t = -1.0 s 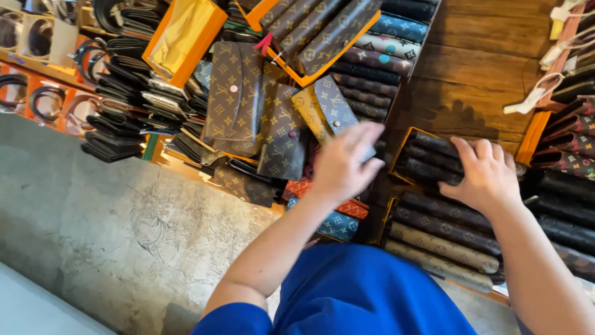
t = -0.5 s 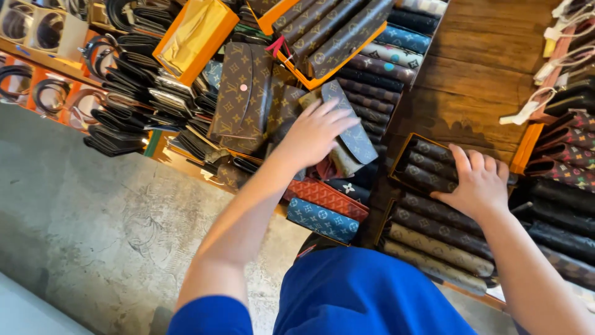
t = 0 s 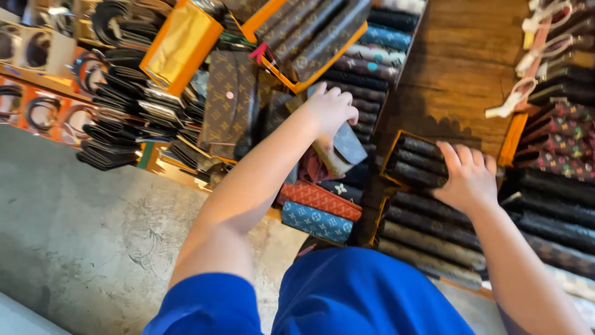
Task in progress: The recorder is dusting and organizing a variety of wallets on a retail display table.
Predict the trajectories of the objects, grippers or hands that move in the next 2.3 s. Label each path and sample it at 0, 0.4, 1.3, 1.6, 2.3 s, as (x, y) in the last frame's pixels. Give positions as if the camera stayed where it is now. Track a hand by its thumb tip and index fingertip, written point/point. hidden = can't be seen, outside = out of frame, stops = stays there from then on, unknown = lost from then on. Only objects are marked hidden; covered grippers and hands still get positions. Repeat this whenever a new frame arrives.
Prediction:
brown monogram wallet with light pink button: (230, 98) (225, 94) (213, 71) (226, 82) (219, 92)
brown monogram wallet with magenta button: (278, 116) (278, 116) (278, 116) (278, 116) (277, 142)
left hand: (327, 149)/(347, 122) (248, 133)/(196, 97) (235, 119)/(174, 84) (251, 114)/(193, 91) (287, 169)/(243, 126)

